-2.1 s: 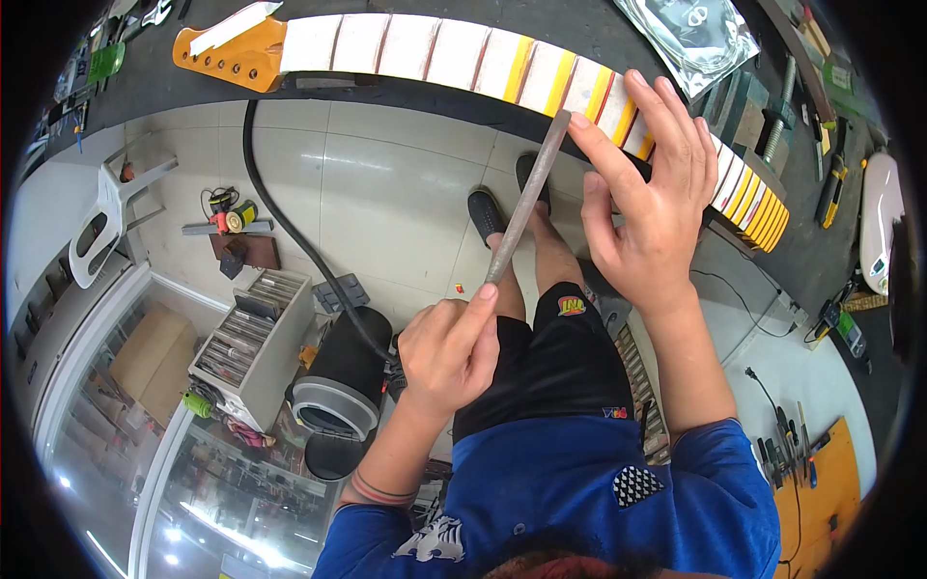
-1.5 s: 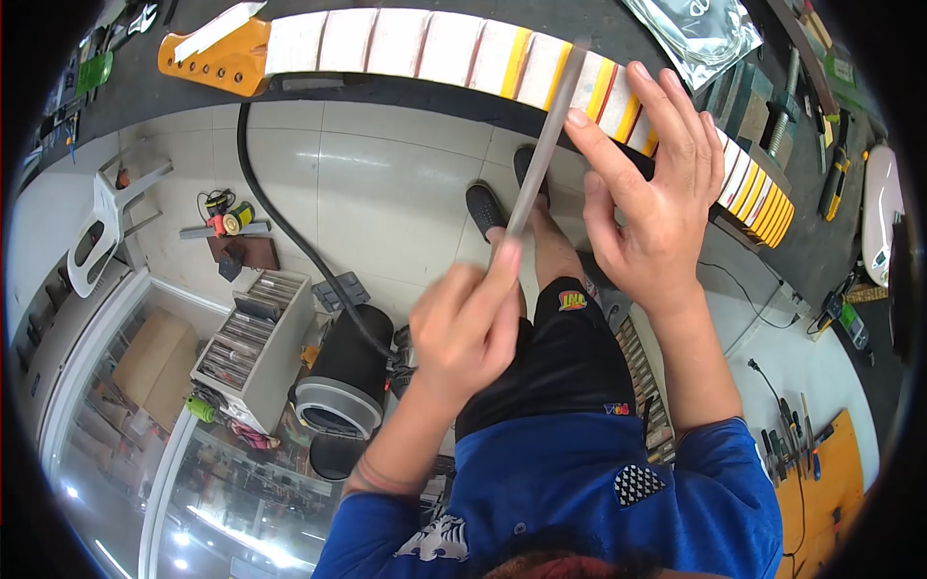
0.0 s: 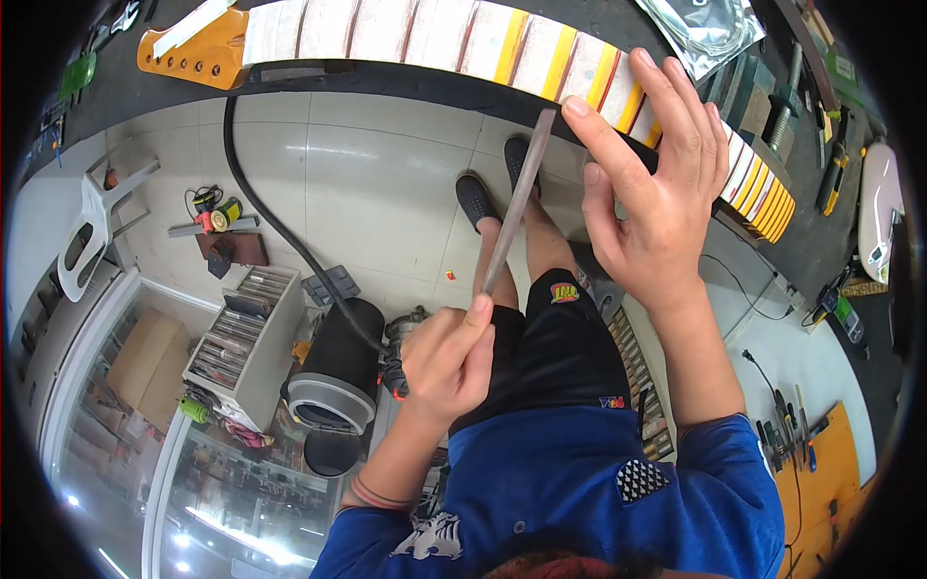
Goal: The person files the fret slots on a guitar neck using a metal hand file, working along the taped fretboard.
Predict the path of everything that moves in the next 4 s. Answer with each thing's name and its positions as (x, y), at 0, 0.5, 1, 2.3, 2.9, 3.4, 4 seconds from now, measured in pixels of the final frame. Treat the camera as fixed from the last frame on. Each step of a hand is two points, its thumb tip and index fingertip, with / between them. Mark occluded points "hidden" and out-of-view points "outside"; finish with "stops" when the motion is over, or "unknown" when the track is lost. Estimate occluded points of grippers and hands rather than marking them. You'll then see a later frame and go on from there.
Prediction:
metal hand file: (519, 201) (531, 176) (536, 159) (522, 191) (526, 131) (574, 64) (554, 120)
left hand: (481, 319)/(487, 288) (486, 296)/(497, 262) (497, 276)/(505, 237) (477, 306)/(484, 276) (478, 277)/(469, 214) (536, 202)/(538, 129) (507, 256)/(514, 203)

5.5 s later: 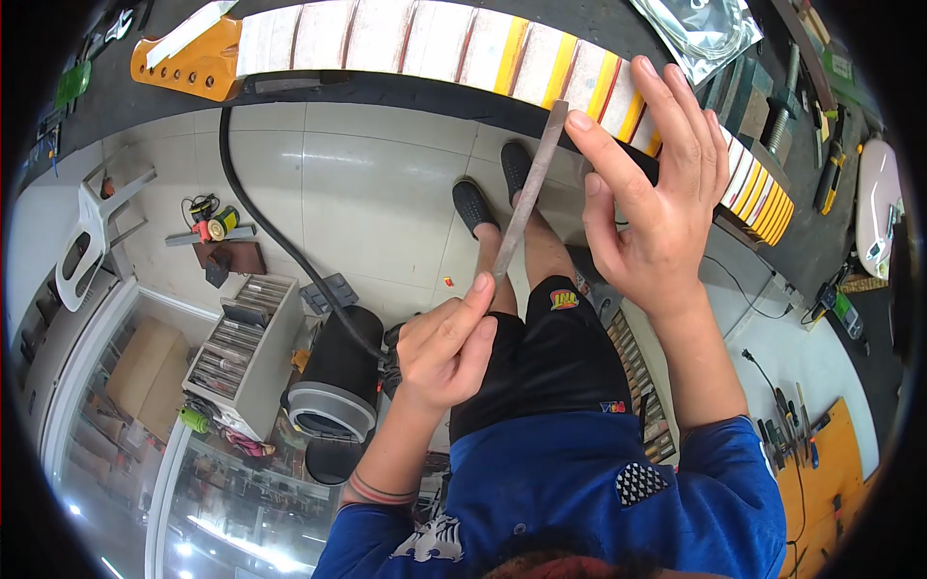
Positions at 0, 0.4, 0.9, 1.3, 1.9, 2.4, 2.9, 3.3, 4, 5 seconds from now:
metal hand file: (532, 190) (575, 78) (549, 147) (524, 194) (554, 139) (523, 207) (527, 195) (593, 22) (531, 197) (551, 135)
left hand: (476, 314)/(480, 266) (518, 245)/(526, 179) (498, 286)/(504, 239) (475, 320)/(471, 273) (508, 275)/(511, 217) (484, 315)/(487, 276) (478, 319)/(476, 270) (535, 218)/(542, 132) (497, 308)/(505, 251) (512, 286)/(518, 217)

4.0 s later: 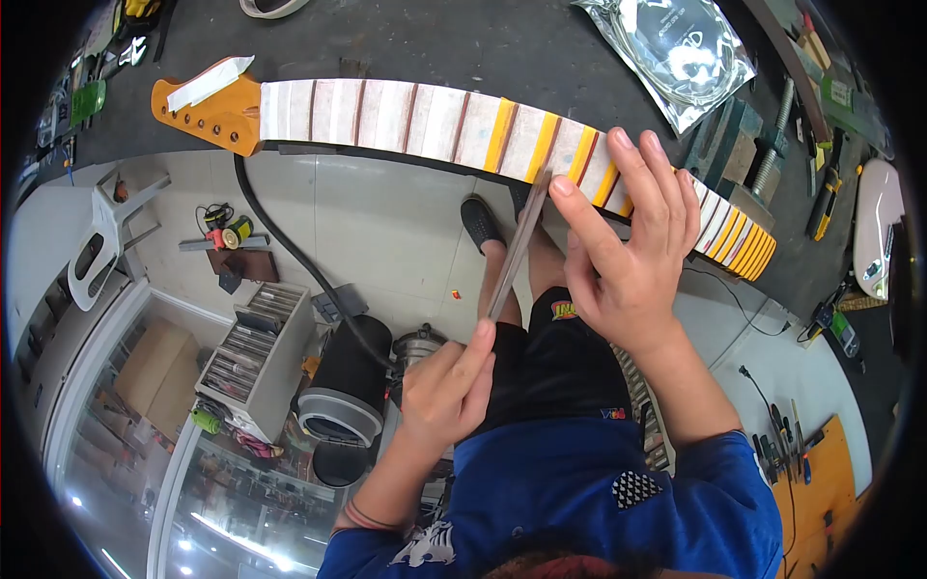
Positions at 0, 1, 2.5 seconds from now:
metal hand file: (520, 246) (538, 193) (563, 94)
left hand: (490, 339)/(494, 296) (501, 322)/(504, 271) (522, 276)/(528, 217)

